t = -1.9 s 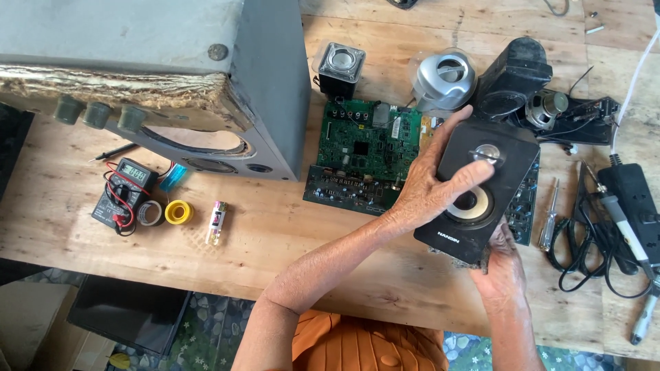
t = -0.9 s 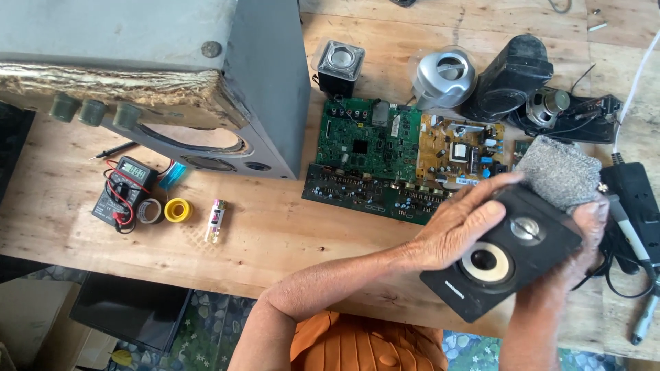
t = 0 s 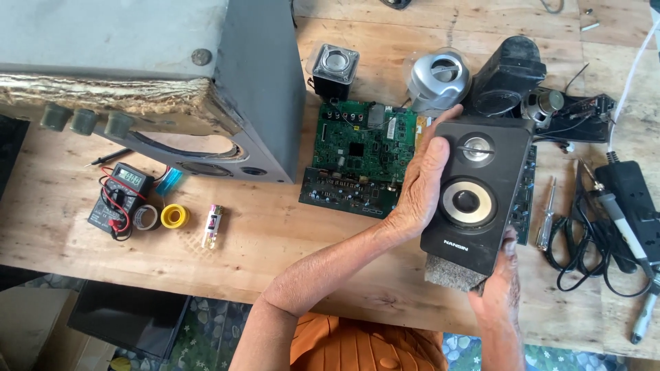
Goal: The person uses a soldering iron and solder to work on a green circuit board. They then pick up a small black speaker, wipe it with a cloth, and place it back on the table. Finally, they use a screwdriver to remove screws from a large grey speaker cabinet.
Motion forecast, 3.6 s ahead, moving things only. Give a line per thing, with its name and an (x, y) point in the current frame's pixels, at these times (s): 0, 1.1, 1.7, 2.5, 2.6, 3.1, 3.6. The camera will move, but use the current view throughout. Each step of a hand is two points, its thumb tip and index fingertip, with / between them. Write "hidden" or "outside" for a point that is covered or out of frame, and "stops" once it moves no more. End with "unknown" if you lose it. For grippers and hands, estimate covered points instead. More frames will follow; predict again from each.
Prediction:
small black rectangular speaker: (475, 193) (515, 283) (431, 207) (386, 78) (391, 64) (404, 27) (404, 20)
grey cloth: (454, 273) hidden (461, 299) (417, 280) stops
left hand: (440, 141)/(455, 112) (523, 352)/(572, 285) (411, 216)/(419, 157) (355, 63)/(343, 10) (366, 49)/(348, 1) outside outside
right hand: (514, 231)/(486, 216) (528, 366)/(543, 350) (469, 306)/(464, 284) (428, 296)/(419, 279) (430, 292)/(421, 280) (431, 292)/(424, 277) (433, 292)/(426, 278)

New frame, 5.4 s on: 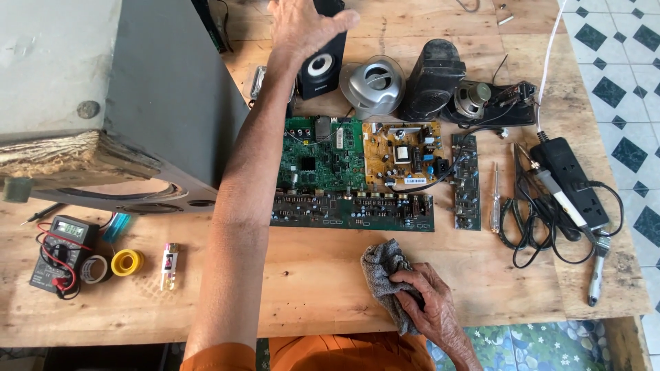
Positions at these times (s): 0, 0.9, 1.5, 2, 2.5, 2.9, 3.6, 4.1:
small silver-topped cube speaker: (259, 86) (259, 86) (259, 86) (282, 96) (283, 95) (274, 89) stops
right hand: (401, 289)/(394, 277) (400, 287)/(395, 275) (400, 287)/(395, 273) (400, 289)/(395, 275) (400, 289)/(395, 276) (399, 288)/(394, 274) (399, 288)/(394, 273) (380, 311)/(389, 277)

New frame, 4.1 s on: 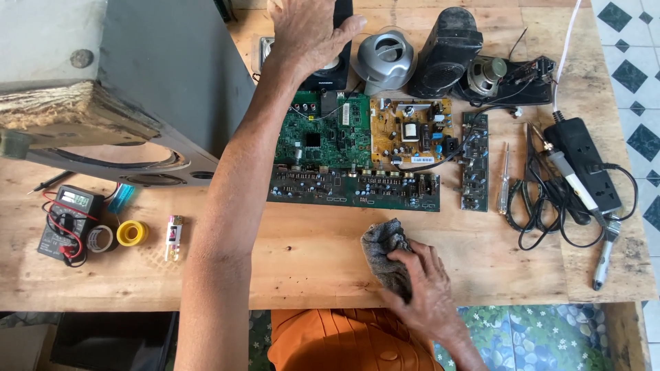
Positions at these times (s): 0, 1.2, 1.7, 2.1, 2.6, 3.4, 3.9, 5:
grey cloth: (387, 258) (463, 263) (447, 256) (469, 267) (469, 296) (424, 247) (421, 262) (442, 267)
left hand: (362, 23)/outside (379, 201)/(383, 161) (376, 250)/(388, 214) (376, 263)/(390, 237) (408, 301)/(424, 246) (408, 265)/(413, 234) (404, 271)/(409, 247) (390, 268)/(386, 262)
right hand: (381, 288)/(391, 255) (474, 290)/(474, 276) (453, 282)/(451, 264) (480, 291)/(474, 274) (491, 324)/(479, 302) (435, 272)/(423, 243) (441, 270)/(416, 258) (375, 254)/(359, 220)

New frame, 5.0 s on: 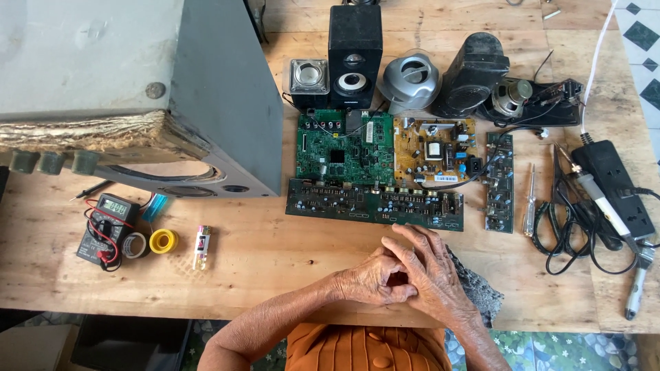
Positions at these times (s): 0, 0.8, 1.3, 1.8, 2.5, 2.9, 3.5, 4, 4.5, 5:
grey cloth: (474, 292) (474, 292) (474, 292) (474, 292) (474, 292) (474, 292) (431, 276) (418, 271) stops
left hand: (417, 287)/(412, 282) (398, 282)/(390, 283) (398, 282)/(389, 283) (403, 284)/(401, 285) (413, 296)/(415, 286) (411, 291)/(410, 286) (407, 269)/(411, 268) (407, 265)/(420, 252) (430, 297)/(439, 260) (424, 290)/(433, 272)
right hand: (401, 273)/(387, 238) (388, 279)/(386, 240) (388, 269)/(386, 242) (393, 271)/(386, 243) (397, 278)/(386, 242) (402, 278)/(388, 242) (411, 287)/(423, 251) (421, 276)/(435, 251) (621, 281)/(620, 277) (527, 210)/(542, 214)

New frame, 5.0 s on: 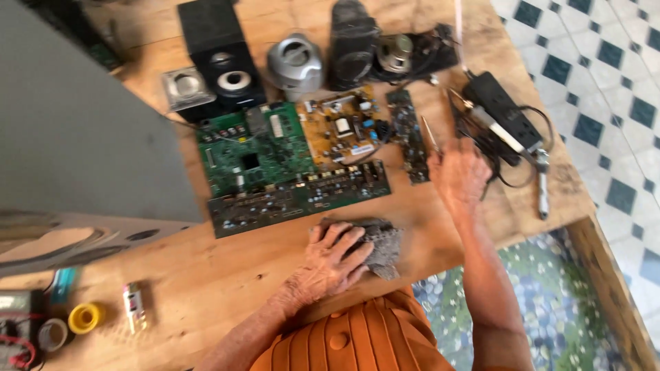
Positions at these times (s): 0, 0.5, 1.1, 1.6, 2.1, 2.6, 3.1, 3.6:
clear-handled screwdriver: (432, 140) (437, 140) (435, 102) outside (429, 2) outside (322, 93) (116, 191)
left hand: (367, 265)/(368, 245) (358, 262)/(355, 237) (296, 212)/(292, 205) (277, 192)/(275, 188) (267, 198)/(268, 191) (262, 204)/(265, 197) (142, 291)/(140, 278) outside
right hand: (437, 155)/(449, 154) (444, 142)/(443, 131) (442, 122)/(443, 100) outside (417, 10)/(416, 17) (413, 4)/(407, 8) (289, 106)/(279, 105) (85, 232)/outside

